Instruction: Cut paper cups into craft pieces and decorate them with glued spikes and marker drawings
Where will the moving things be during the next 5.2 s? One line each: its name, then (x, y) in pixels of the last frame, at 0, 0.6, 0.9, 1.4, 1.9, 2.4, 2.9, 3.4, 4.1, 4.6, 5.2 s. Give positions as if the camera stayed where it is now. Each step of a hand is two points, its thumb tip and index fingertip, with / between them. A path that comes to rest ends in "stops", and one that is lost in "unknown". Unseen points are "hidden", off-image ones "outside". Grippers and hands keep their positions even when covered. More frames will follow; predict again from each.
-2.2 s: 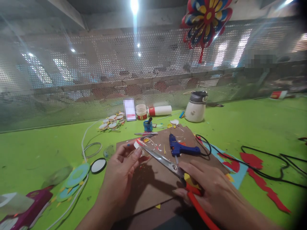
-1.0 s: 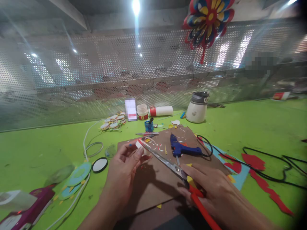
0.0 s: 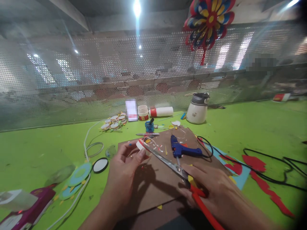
scissors with red and yellow handles: (186, 176) (185, 177) (186, 177) (185, 177) (186, 178) (186, 178) (187, 178) (187, 178) (188, 180) (184, 165) (184, 174)
white paper cup base with red rim: (141, 145) (141, 145) (141, 145) (142, 146) (142, 146) (143, 147) (143, 147) (144, 147) (147, 148) (142, 146) (132, 145)
left hand: (147, 147)/(143, 142) (151, 152)/(144, 143) (150, 149)/(143, 142) (151, 150)/(143, 142) (150, 150)/(142, 143) (149, 153)/(142, 143) (149, 153)/(141, 143) (147, 155)/(140, 142) (149, 156)/(142, 142) (139, 147)/(136, 136) (126, 142)/(134, 137)
right hand: (185, 187)/(180, 174) (183, 188)/(181, 176) (184, 187)/(180, 175) (183, 187)/(179, 171) (184, 187)/(178, 172) (181, 189)/(178, 173) (181, 186)/(178, 175) (183, 186)/(179, 171) (184, 185)/(179, 175) (185, 170)/(183, 160) (186, 182)/(179, 167)

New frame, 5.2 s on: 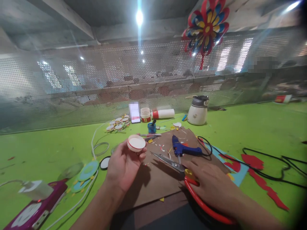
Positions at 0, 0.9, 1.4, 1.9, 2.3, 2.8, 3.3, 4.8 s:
scissors with red and yellow handles: (185, 171) (184, 181) (180, 182) (185, 186) (185, 190) (186, 162) (186, 158) (212, 142)
white paper cup base with red rim: (137, 143) (139, 144) (147, 144) (142, 143) (139, 144) (120, 146) (138, 148) (164, 186)
left hand: (131, 140)/(139, 135) (131, 139)/(134, 137) (138, 140)/(136, 140) (144, 145)/(136, 139) (141, 143)/(134, 132) (121, 133)/(127, 132) (144, 145)/(136, 131) (165, 184)/(164, 161)
right hand: (186, 178)/(180, 165) (190, 186)/(179, 175) (183, 192)/(179, 183) (190, 200)/(180, 183) (190, 198)/(180, 183) (190, 164)/(179, 155) (182, 161)/(178, 155) (207, 137)/(207, 133)

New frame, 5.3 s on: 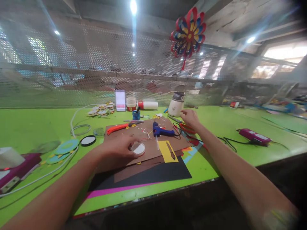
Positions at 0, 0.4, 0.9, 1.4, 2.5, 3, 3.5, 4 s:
white paper cup base with red rim: (138, 149) (139, 148) (139, 143) stops
stack of colored card sheets with brown top sheet: (141, 142) (141, 142) (141, 142) (142, 144) (145, 135) (143, 138) stops
left hand: (138, 156)/(141, 145) (140, 157)/(138, 148) (135, 136)/(131, 135) (130, 168)/(129, 158) (119, 143)/(121, 143) (123, 143)/(124, 140) (145, 179)/(152, 174) (155, 177)/(158, 169)
right hand: (178, 115)/(180, 112) (170, 116)/(168, 116) (153, 142)/(153, 143) (153, 165)/(155, 164) (162, 181)/(168, 182) (161, 147)/(162, 154) (157, 150)/(159, 154) (156, 154)/(155, 157)

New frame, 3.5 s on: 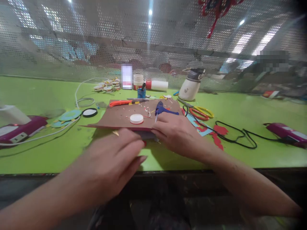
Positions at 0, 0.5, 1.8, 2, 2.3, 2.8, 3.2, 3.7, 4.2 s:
small red paper hexagon: hidden hidden (137, 145) (137, 143) (128, 156) (127, 112) (133, 113) (136, 117) (135, 118)
left hand: (135, 154)/(144, 151) (149, 155)/(154, 148) (139, 146)/(141, 149) (138, 146)/(139, 148) (131, 154)/(129, 154) (129, 113)/(129, 110) (136, 111)/(136, 112) (135, 111)/(137, 114) (138, 125)/(139, 109)
right hand: (155, 129)/(156, 133) (153, 133)/(153, 135) (153, 128)/(152, 130) (153, 130)/(152, 132) (149, 153)/(151, 145) (155, 120)/(155, 123) (151, 125)/(149, 126) (148, 121)/(146, 123) (147, 121)/(142, 118)

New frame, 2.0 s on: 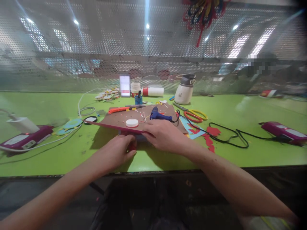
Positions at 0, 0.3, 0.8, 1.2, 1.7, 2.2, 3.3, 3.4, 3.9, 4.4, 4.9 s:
white paper cup base with red rim: (132, 123) (132, 123) (132, 123) (132, 123) (132, 123) (131, 123) (134, 129) (134, 129) (133, 124) (131, 121) hidden
small red paper hexagon: (131, 146) (121, 158) (122, 119) (128, 119) (131, 123) (131, 124) (134, 129) (134, 130) (132, 124) (130, 122) hidden
left hand: (133, 150)/(133, 151) (123, 156)/(123, 156) (123, 119)/(124, 116) (131, 117)/(131, 118) (130, 117)/(133, 120) (133, 130)/(135, 115) (135, 135)/(137, 128) (136, 135)/(137, 128) (137, 127)/(136, 126) (134, 125)/(135, 122) unknown
right hand: (145, 133)/(145, 135) (142, 155)/(144, 148) (148, 125)/(148, 127) (144, 129)/(143, 130) (142, 126)/(141, 128) (141, 126)/(137, 123) (146, 123)/(145, 124) (145, 124)/(143, 123) (148, 144)/(148, 141) (147, 135)/(146, 139) (140, 143)/(140, 144)

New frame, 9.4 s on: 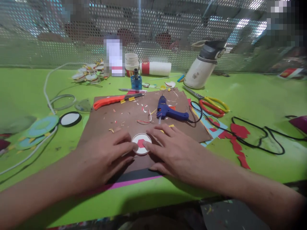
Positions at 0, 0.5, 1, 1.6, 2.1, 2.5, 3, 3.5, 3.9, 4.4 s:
left hand: (132, 155)/(137, 154) (131, 156)/(140, 153) (131, 157)/(142, 148) (132, 160)/(140, 150) (128, 158)/(144, 148) (131, 160)/(144, 148) (129, 156)/(144, 150) (129, 158)/(145, 150) (129, 159)/(143, 146) (126, 158)/(143, 145)
right hand: (151, 164)/(148, 149) (152, 163)/(149, 147) (154, 156)/(153, 152) (153, 157)/(149, 151) (153, 155)/(148, 149) (152, 156)/(148, 149) (161, 137)/(155, 133) (155, 151)/(151, 151) (157, 151)/(152, 153) unknown

